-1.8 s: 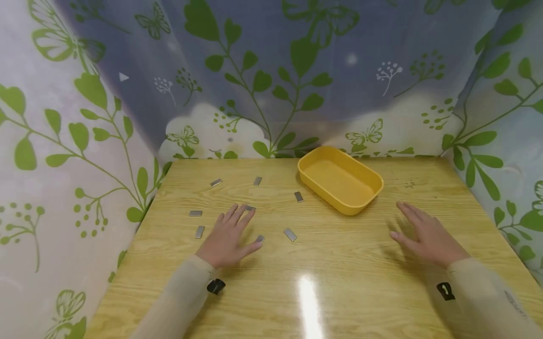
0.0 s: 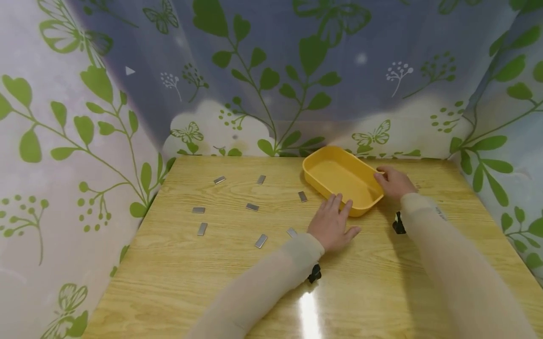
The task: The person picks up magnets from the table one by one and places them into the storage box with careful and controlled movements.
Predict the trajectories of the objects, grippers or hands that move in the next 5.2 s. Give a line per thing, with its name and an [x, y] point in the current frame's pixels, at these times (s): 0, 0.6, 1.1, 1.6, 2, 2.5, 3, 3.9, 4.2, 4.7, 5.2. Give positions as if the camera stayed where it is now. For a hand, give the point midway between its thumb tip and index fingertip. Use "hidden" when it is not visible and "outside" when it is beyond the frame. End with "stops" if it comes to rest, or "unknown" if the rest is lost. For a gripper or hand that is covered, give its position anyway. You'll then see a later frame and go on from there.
yellow plastic storage box: [344, 180] [344, 180] [350, 184] [354, 193] [354, 203] [352, 215] [350, 223] [347, 232] stops
left hand: [351, 211] [348, 214] [341, 216] [337, 220] [331, 230] [327, 240] [324, 248] [317, 259] [319, 258] [318, 241] unknown
right hand: [370, 170] [374, 175] [380, 185] [384, 203] [383, 217] [382, 231] [380, 240] [377, 250] [373, 247] [376, 220] [371, 221]

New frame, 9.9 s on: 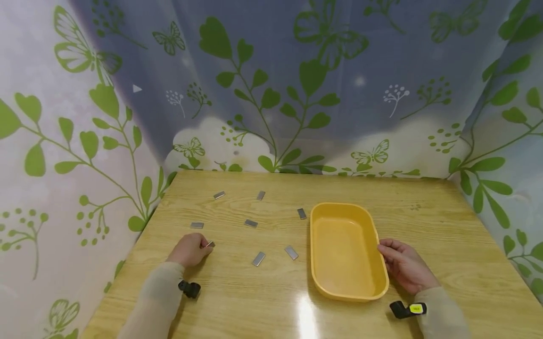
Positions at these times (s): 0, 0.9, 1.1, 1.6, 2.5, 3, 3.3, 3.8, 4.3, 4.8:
small gray rectangular magnet: [210, 245] [209, 247] [209, 246] [210, 245] [219, 240] [241, 233] [259, 228] [291, 223] [322, 215] [337, 211]
left hand: [213, 246] [217, 243] [216, 243] [216, 243] [227, 237] [247, 231] [263, 226] [293, 221] [322, 214] [337, 212]

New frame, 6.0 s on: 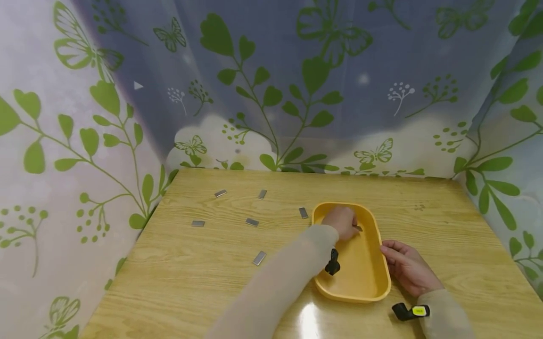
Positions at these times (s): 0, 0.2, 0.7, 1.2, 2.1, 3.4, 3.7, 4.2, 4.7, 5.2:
left hand: [353, 226] [352, 226] [344, 223] [345, 223] [341, 222] [342, 222] [345, 222] [353, 219] [347, 199] [291, 195]

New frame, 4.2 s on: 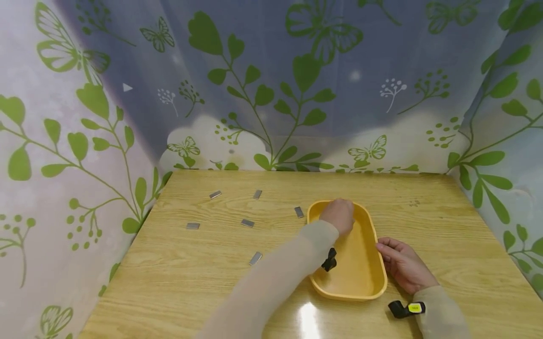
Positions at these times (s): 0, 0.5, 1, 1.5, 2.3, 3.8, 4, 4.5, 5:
left hand: [348, 217] [341, 197] [285, 195] [219, 213] [193, 222] [201, 221] [201, 221] [204, 226] [204, 229]

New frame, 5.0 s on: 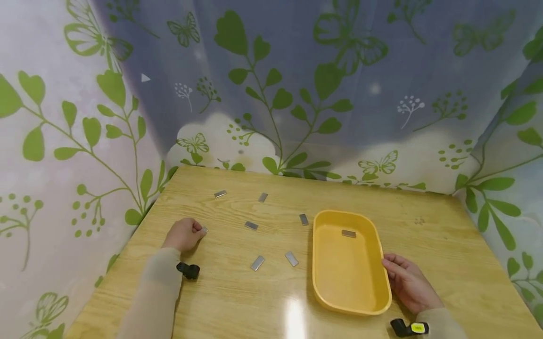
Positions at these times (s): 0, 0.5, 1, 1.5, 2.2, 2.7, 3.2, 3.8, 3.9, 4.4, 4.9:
small gray rectangular magnet: [202, 231] [200, 232] [191, 225] [190, 224] [191, 230] [193, 231] [196, 234] [199, 233] [199, 233] [199, 232] [207, 227]

